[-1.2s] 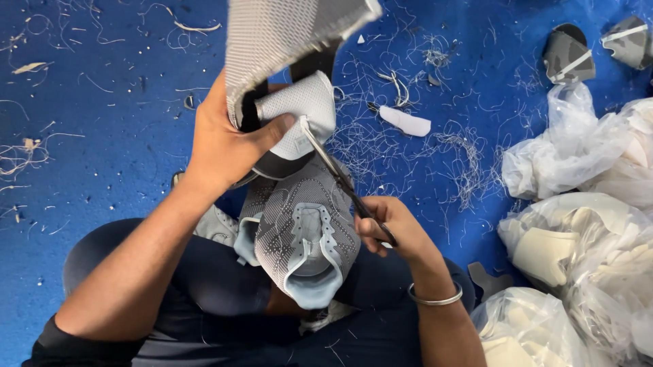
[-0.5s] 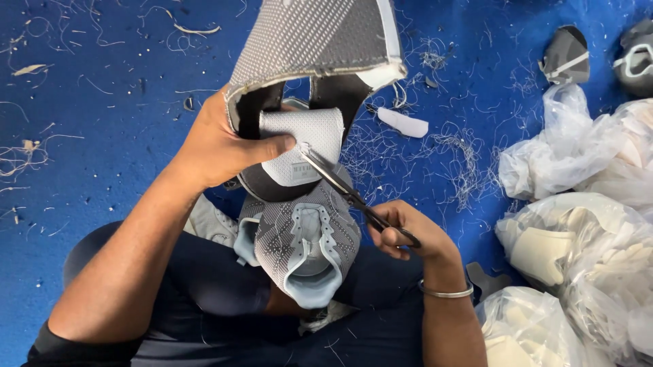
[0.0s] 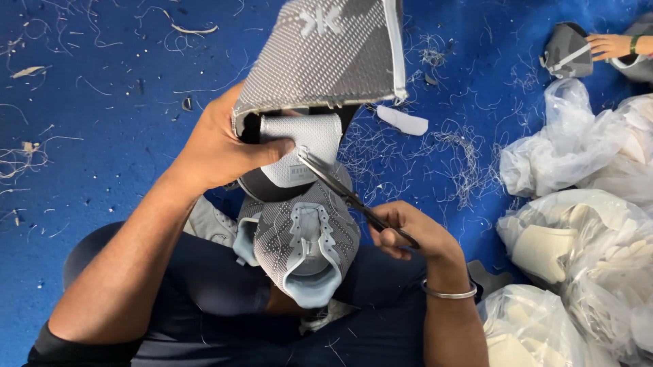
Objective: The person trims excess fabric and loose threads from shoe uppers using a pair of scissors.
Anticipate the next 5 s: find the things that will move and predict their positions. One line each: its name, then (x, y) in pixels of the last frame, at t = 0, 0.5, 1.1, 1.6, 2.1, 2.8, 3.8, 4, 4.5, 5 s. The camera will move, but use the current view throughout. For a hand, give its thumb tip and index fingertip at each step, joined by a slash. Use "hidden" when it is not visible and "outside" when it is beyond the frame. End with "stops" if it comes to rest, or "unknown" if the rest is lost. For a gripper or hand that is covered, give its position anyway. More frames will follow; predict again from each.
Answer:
metal scissors with dark handles: (353, 199) (356, 205) (367, 173) (448, 173) (442, 185) (428, 187) (314, 188) (315, 188) (317, 190) (349, 172)
grey knit shoe upper: (309, 97) (312, 101) (292, 95) (350, 121) (354, 134) (339, 116) (277, 74) (277, 75) (274, 76) (283, 80)
left hand: (290, 148)/(290, 101) (291, 158)/(298, 109) (297, 142)/(282, 71) (339, 172)/(294, 96) (341, 186)/(337, 154) (319, 172)/(321, 170) (271, 126)/(276, 125) (275, 125)/(278, 122) (277, 123)/(274, 119) (281, 128)/(278, 124)
right hand: (393, 238)/(385, 243) (408, 232)/(386, 247) (382, 220)/(368, 219) (373, 188)/(396, 177) (368, 188)/(392, 185) (349, 195)/(376, 187) (329, 229)/(329, 246) (327, 230)/(327, 246) (336, 230)/(329, 247) (349, 218)/(337, 226)

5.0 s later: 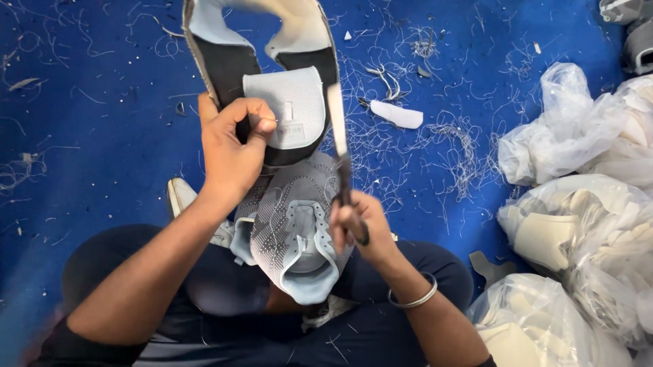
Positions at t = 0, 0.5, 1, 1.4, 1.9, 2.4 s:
metal scissors with dark handles: (344, 166) (433, 155) (436, 150) (429, 139) (434, 148) (398, 140)
grey knit shoe upper: (270, 76) (358, 114) (350, 124) (339, 121) (330, 155) (329, 224)
left hand: (271, 125)/(268, 121) (300, 138)/(298, 112) (256, 109)/(255, 100) (291, 140)/(295, 126) (279, 119)/(283, 118) (275, 140)/(272, 114)
right hand: (345, 212)/(334, 221) (360, 182)/(356, 158) (371, 176)/(371, 146) (409, 167)/(381, 159) (378, 180)/(375, 147) (389, 188)/(386, 178)

